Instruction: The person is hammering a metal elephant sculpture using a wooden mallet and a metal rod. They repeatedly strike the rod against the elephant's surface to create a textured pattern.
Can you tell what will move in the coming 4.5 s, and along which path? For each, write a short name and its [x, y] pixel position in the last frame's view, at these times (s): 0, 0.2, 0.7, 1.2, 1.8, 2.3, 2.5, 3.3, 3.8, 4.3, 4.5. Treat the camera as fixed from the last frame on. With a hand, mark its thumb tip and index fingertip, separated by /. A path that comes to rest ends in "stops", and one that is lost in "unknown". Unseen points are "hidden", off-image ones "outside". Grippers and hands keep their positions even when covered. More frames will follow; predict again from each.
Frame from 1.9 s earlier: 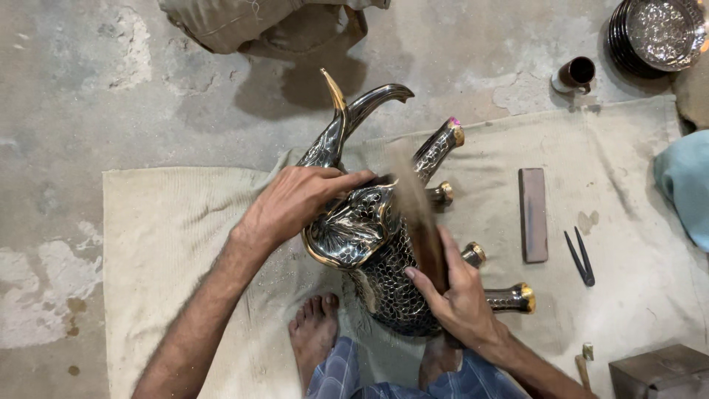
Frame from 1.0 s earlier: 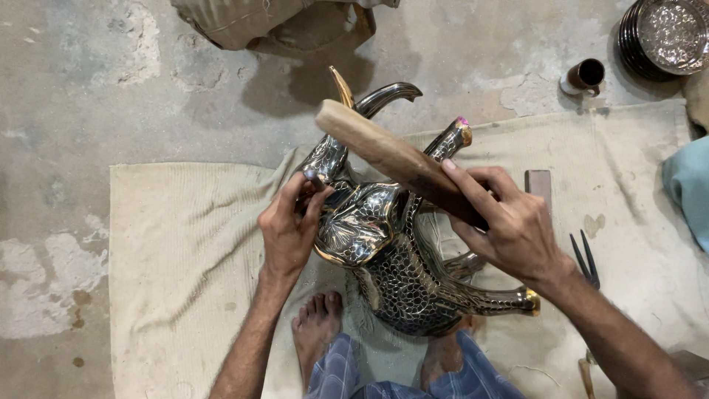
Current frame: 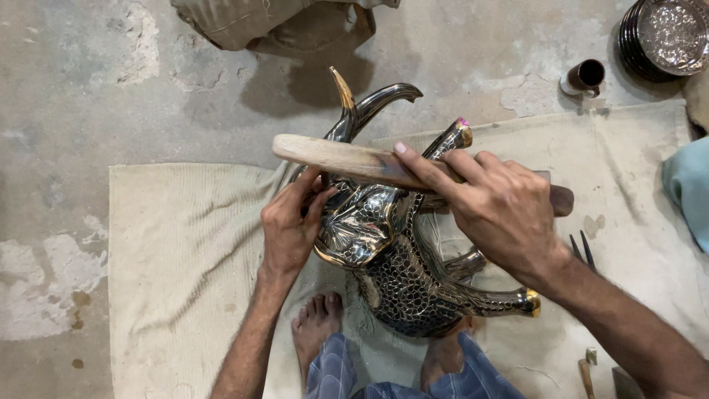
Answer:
long wooden mallet: [421, 175] [420, 181] [426, 193] [459, 238] [454, 193] [440, 188] [440, 187] [461, 182] [451, 171] [421, 162] [412, 170]
dark metal rod: [321, 183] [329, 186] [356, 181] [367, 197] [334, 182] [331, 191] [336, 191] [340, 184] [333, 181] [322, 186] [308, 197]
left hand: [329, 195]/[318, 167] [333, 191]/[332, 168] [345, 200]/[364, 167] [338, 199]/[377, 182] [331, 192]/[334, 162] [329, 201]/[342, 175] [329, 201]/[343, 173] [332, 200]/[341, 172] [329, 197]/[330, 167] [320, 195]/[313, 173] [321, 200]/[306, 184]
right hand: [440, 187]/[408, 154] [440, 199]/[413, 159] [440, 232]/[451, 184] [426, 262]/[459, 219] [461, 229]/[468, 176] [460, 195]/[453, 176] [459, 197]/[446, 173] [456, 189]/[471, 148] [450, 192]/[456, 137] [442, 180]/[421, 139] [431, 193]/[411, 146]

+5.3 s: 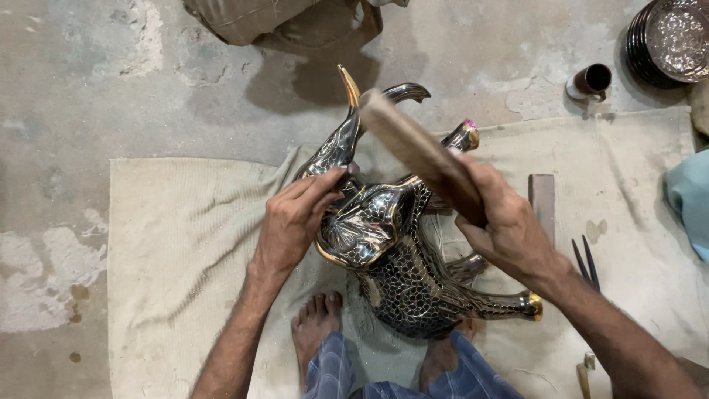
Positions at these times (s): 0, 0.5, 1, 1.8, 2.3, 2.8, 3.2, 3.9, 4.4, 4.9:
long wooden mallet: [443, 175] [432, 212] [444, 248] [463, 201] [461, 184] [449, 154] [424, 180] [448, 153] [454, 154] [455, 160]
dark metal rod: [341, 182] [353, 182] [373, 191] [350, 177] [349, 174] [333, 173] [304, 207] [330, 179] [336, 183] [321, 189]
left hand: [337, 196]/[344, 169] [346, 201]/[363, 169] [340, 195]/[377, 180] [338, 199]/[353, 165] [339, 195]/[350, 161] [326, 193]/[326, 163] [317, 199]/[304, 183] [335, 189]/[329, 164] [336, 192]/[336, 169] [331, 188]/[323, 172]
right hand: [456, 208]/[457, 152] [452, 251]/[454, 199] [426, 285]/[450, 237] [464, 235]/[484, 190] [461, 207]/[474, 156] [460, 188]/[469, 132] [448, 169]/[411, 158] [463, 187]/[449, 131] [464, 169]/[460, 123] [462, 155]/[421, 140]

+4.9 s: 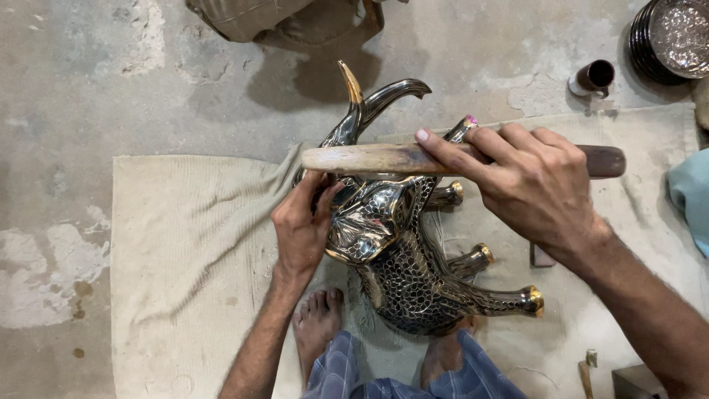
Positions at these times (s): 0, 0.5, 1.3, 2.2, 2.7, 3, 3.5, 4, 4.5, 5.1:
long wooden mallet: [460, 160] [455, 166] [465, 165] [439, 150] [447, 154] [449, 181] [481, 238] [465, 254] [449, 250] [478, 191]
dark metal rod: [322, 186] [313, 198] [315, 203] [327, 180] [348, 165] [367, 169] [384, 180] [390, 190] [389, 186] [372, 173]
left hand: [332, 185]/[325, 169] [329, 189]/[317, 179] [330, 189]/[316, 177] [339, 186]/[323, 166] [345, 181]/[344, 156] [359, 188]/[377, 156] [359, 188]/[396, 167] [364, 184]/[401, 177] [353, 184]/[398, 170] [354, 191]/[374, 161]
right hand: [467, 154]/[426, 138] [467, 159]/[415, 149] [466, 161]/[415, 150] [462, 171]/[450, 119] [468, 182]/[464, 127] [475, 222]/[472, 167] [451, 256]/[484, 214] [436, 275]/[454, 244] [431, 276]/[447, 236] [459, 236]/[489, 176]

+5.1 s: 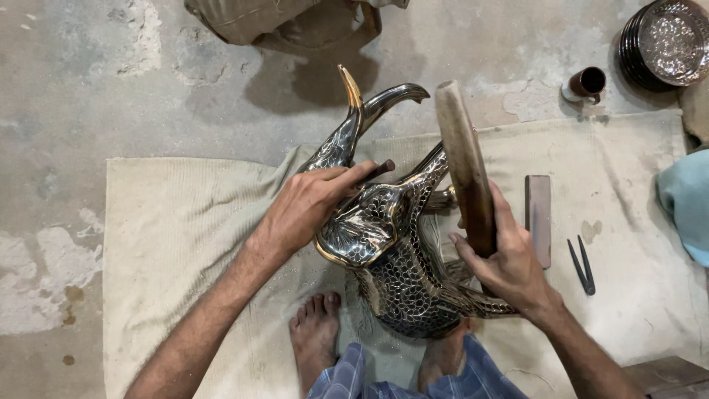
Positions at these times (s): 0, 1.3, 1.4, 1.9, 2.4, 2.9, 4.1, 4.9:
long wooden mallet: [473, 194] [467, 179] [446, 185] [448, 170] [437, 183] [448, 157] [451, 161] [446, 213]
dark metal rod: [369, 176] [352, 180] [347, 181] [319, 187] [309, 205] [352, 165] [360, 171] [373, 183]
left hand: [352, 194]/[371, 165] [346, 198]/[356, 165] [343, 199]/[349, 164] [327, 195]/[316, 170] [329, 200]/[307, 185] [348, 185]/[348, 156] [353, 194]/[361, 160] [357, 202]/[376, 170]
right hand: [455, 239]/[484, 179] [474, 205]/[487, 151] [467, 204]/[453, 167] [468, 173]/[425, 147] [463, 176]/[416, 157] [466, 190]/[453, 136] [467, 182]/[471, 134] [443, 254]/[458, 202]

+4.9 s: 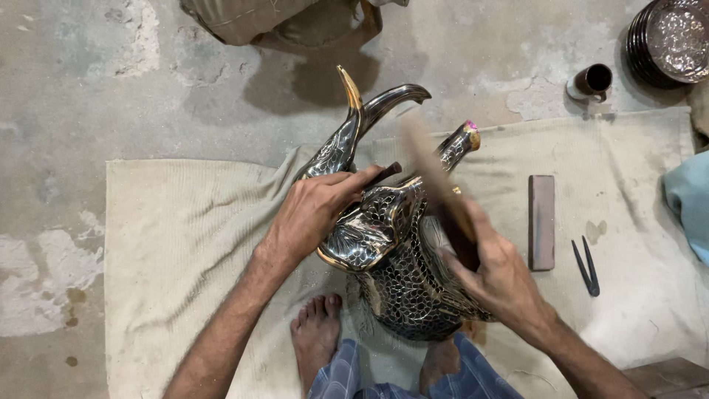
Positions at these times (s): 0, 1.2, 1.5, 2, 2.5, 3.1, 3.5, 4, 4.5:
long wooden mallet: [449, 211] [474, 208] [468, 180] [476, 156] [452, 165] [439, 162] [482, 156] [445, 161] [420, 157]
dark metal rod: [376, 180] [336, 166] [332, 174] [330, 180] [321, 199] [320, 208] [317, 193] [319, 207] [323, 200]
left hand: [359, 199]/[379, 167] [341, 183]/[328, 149] [342, 187]/[328, 159] [338, 186]/[321, 159] [337, 192]/[323, 179] [335, 195]/[317, 177] [335, 190]/[315, 174] [335, 194]/[312, 175] [337, 189]/[316, 168]
right hand: [445, 252]/[462, 199] [467, 257]/[491, 202] [465, 220]/[480, 163] [485, 158]/[449, 139] [467, 165]/[428, 143] [455, 167]/[418, 134] [488, 153]/[424, 140] [464, 157]/[418, 133] [443, 158]/[406, 122]

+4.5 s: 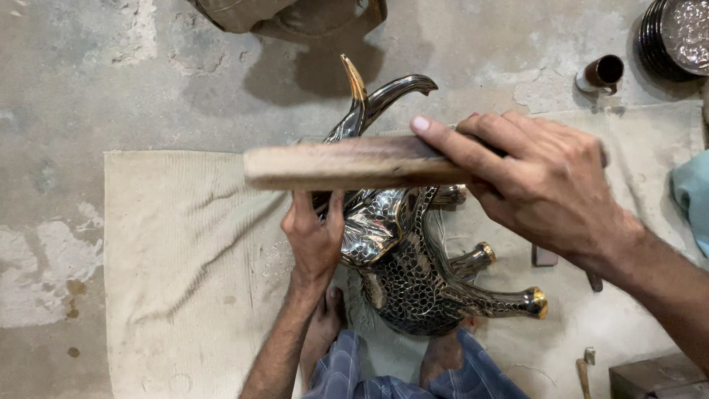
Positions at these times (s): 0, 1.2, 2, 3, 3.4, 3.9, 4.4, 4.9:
long wooden mallet: [427, 162] [479, 175] [481, 174] [455, 178] [485, 170] [467, 175] [458, 309] [451, 316]
dark metal rod: [320, 201] [371, 170] [333, 187] [329, 213] [322, 197] [249, 202] [287, 212] [287, 222]
left hand: [335, 188]/[313, 167] [366, 188]/[380, 155] [345, 188]/[332, 166] [342, 194]/[333, 183] [336, 189]/[328, 173] [272, 209]/[244, 190] [290, 227]/[293, 201] [293, 237]/[293, 204]
right hand: [450, 163]/[413, 126] [503, 199]/[493, 159] [505, 187]/[484, 146] [473, 171]/[441, 145] [488, 165]/[431, 148] [492, 213]/[480, 157] [462, 340]/[460, 299] [474, 349]/[460, 305]

